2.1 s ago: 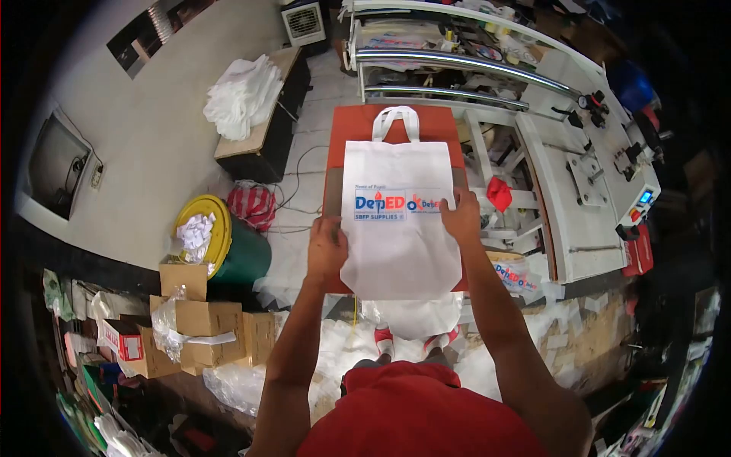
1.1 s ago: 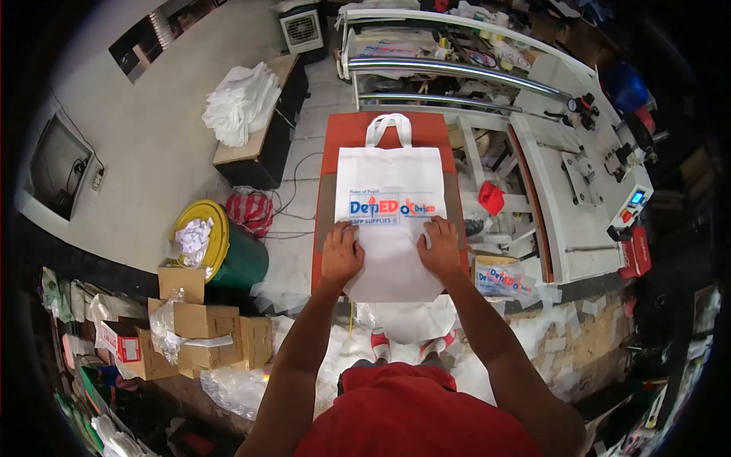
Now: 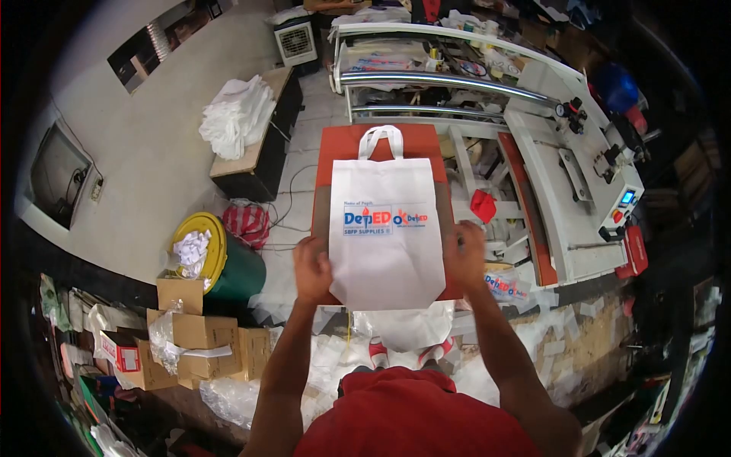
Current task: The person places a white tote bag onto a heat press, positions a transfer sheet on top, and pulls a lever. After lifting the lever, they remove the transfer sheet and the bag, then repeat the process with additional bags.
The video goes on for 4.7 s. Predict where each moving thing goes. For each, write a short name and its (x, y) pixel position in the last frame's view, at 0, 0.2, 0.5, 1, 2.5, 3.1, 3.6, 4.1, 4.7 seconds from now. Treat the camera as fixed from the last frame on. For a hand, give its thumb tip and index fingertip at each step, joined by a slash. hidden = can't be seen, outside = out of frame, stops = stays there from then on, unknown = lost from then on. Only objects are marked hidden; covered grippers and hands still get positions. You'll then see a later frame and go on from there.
sliding heat press head with control panel: (577, 183) (577, 183) (579, 179) (553, 181) (420, 167) (406, 181) (387, 183) stops
DepED logo transfer sheet: hidden hidden hidden hidden (568, 214) (568, 214) (565, 213) (537, 259) hidden
left hand: (321, 255)/(318, 241) (276, 300)/(272, 291) (294, 373)/(291, 371) (313, 369)/(312, 374) (371, 379)/(373, 381) (428, 240)/(408, 245) (430, 324)/(424, 332) (428, 383)/(422, 387) outside
right hand: (454, 238)/(459, 225) (565, 234)/(571, 229) (604, 226)/(610, 226) (574, 233)/(580, 236) (590, 241)/(589, 241) (582, 208)/(585, 206) (583, 197)/(583, 196) (545, 299)/(546, 292) (429, 309)/(438, 296)

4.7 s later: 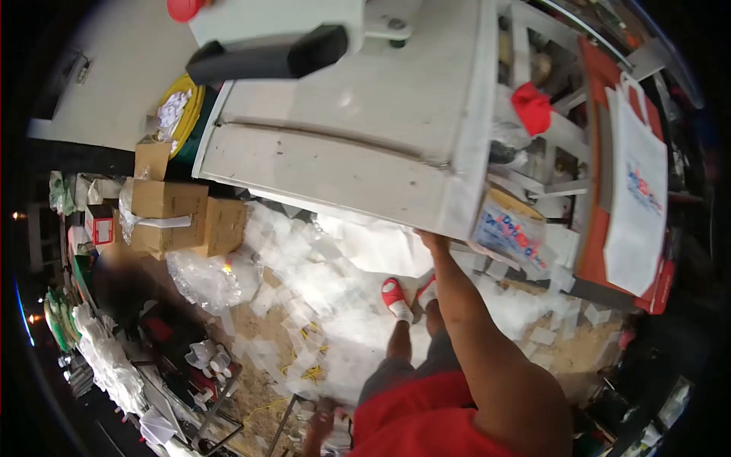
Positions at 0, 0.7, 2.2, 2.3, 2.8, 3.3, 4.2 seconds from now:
white tote bag: (375, 244) (463, 310) (644, 204) stops
left hand: (332, 411)/(327, 412) (383, 337)/(362, 310) (631, 227)/(638, 202) (632, 226)/(637, 201) (621, 227)/(624, 212) (478, 316)/(476, 309) (589, 224)/(592, 214)
right hand: (420, 227)/(436, 216) (530, 293)/(540, 269) (668, 247)/(672, 240) (669, 248)/(673, 243) (663, 257)/(665, 257) (572, 275)/(574, 266) (681, 227)/(679, 220)

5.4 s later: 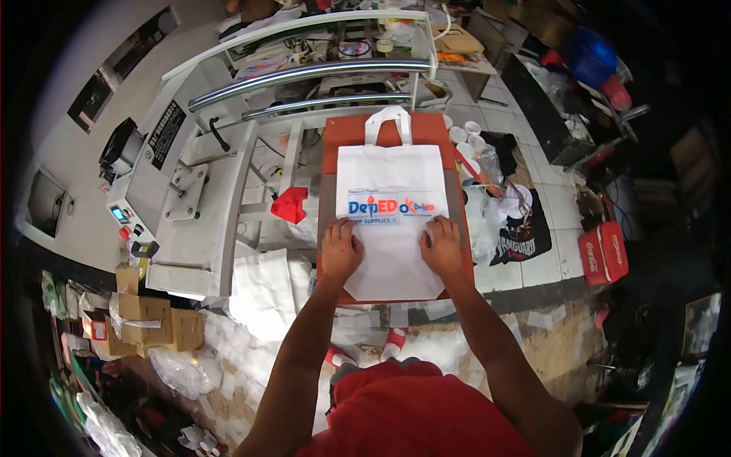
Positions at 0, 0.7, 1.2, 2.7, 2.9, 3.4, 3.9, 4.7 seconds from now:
sliding heat press head with control panel: (182, 194) (182, 194) (182, 194) (206, 189) (258, 186) (358, 182) (350, 166) (336, 174)
DepED logo transfer sheet: hidden hidden hidden (187, 227) (187, 227) (187, 227) (187, 227) (170, 238)
left hand: (353, 235)/(353, 220) (351, 235)/(353, 220) (282, 362)/(278, 355) (273, 416)/(273, 414) (259, 383)/(258, 381) (262, 357)/(262, 355) (204, 312)/(206, 311) (151, 249)/(152, 252)
right hand: (426, 232)/(430, 221) (426, 232)/(431, 222) (351, 233)/(341, 226) (181, 264)/(184, 255) (213, 268)/(231, 253) (318, 260)/(338, 251) (363, 253)/(364, 240) (339, 261)/(346, 256)

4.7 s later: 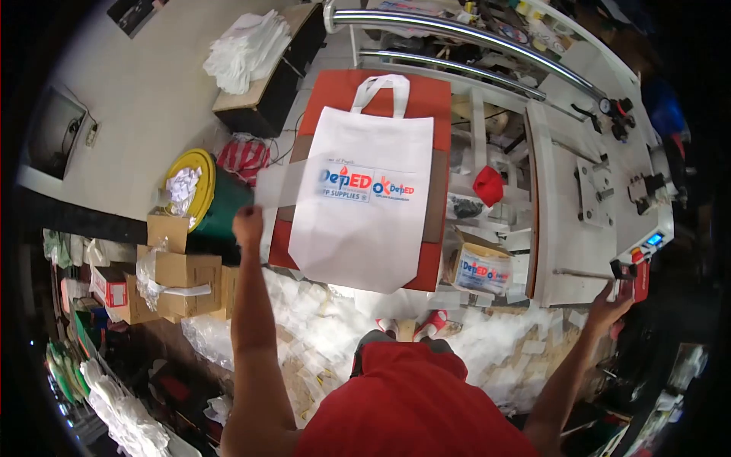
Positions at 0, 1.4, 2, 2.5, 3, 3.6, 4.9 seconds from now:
white tote bag: hidden (443, 324) (416, 56) (366, 198) stops
left hand: (259, 205)/(255, 208) (400, 342)/(380, 329) (132, 201)/(102, 161) (298, 215)/(300, 194) (286, 238)/(280, 231) (291, 242)/(288, 237) (335, 343)/(329, 341)
right hand: (609, 277)/(620, 275) (483, 319)/(482, 304) (630, 238)/(645, 222) (412, 233)/(410, 221) (420, 253)/(430, 252) (420, 254)/(423, 253) (513, 278)/(516, 279)

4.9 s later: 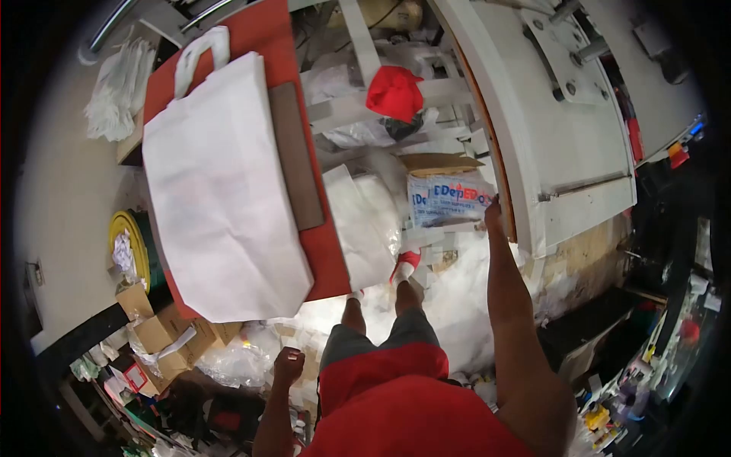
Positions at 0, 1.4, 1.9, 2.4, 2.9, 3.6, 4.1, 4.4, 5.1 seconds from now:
sliding heat press head with control panel: (568, 74) (568, 74) (568, 74) (568, 74) (568, 74) (597, 68) (545, 51) (383, 55) (171, 156)
DepED logo transfer sheet: (459, 198) (196, 207) (200, 201) (200, 198) (201, 199) (201, 199) (201, 199) (201, 199) hidden
left hand: (301, 352)/(296, 351) (170, 263)/(157, 243) (172, 263)/(155, 241) (173, 263)/(157, 241) (151, 314)/(139, 306) (283, 357)/(284, 362) (315, 352)/(312, 350) (338, 360)/(336, 359) (361, 392)/(364, 393)
right hand: (490, 194)/(495, 193) (228, 237)/(217, 214) (236, 235)/(228, 209) (236, 236)/(229, 207) (427, 240)/(444, 216) (656, 186)/(661, 196) (619, 219)/(629, 222) (484, 307)/(494, 279) (199, 404)/(163, 391)

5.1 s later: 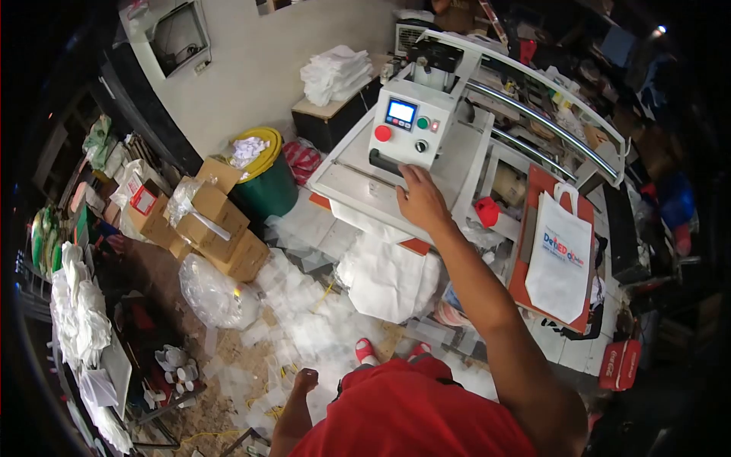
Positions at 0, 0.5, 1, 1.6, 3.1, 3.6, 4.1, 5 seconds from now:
white tote bag: hidden hidden hidden hidden (390, 308) (470, 311) (650, 201) (571, 263)
left hand: (317, 372)/(318, 376) (358, 356)/(358, 357) (403, 371)/(404, 368) (396, 372)/(394, 368) (356, 413)/(352, 414) (414, 298)/(402, 286) (601, 188)/(615, 175) (541, 259)/(545, 246)
right hand: (405, 185)/(408, 168) (583, 277)/(582, 276) (586, 250)/(587, 250) (584, 251)/(585, 251) (420, 286)/(424, 286) (508, 279)/(508, 267) (667, 247)/(671, 240) (589, 284)/(591, 277)

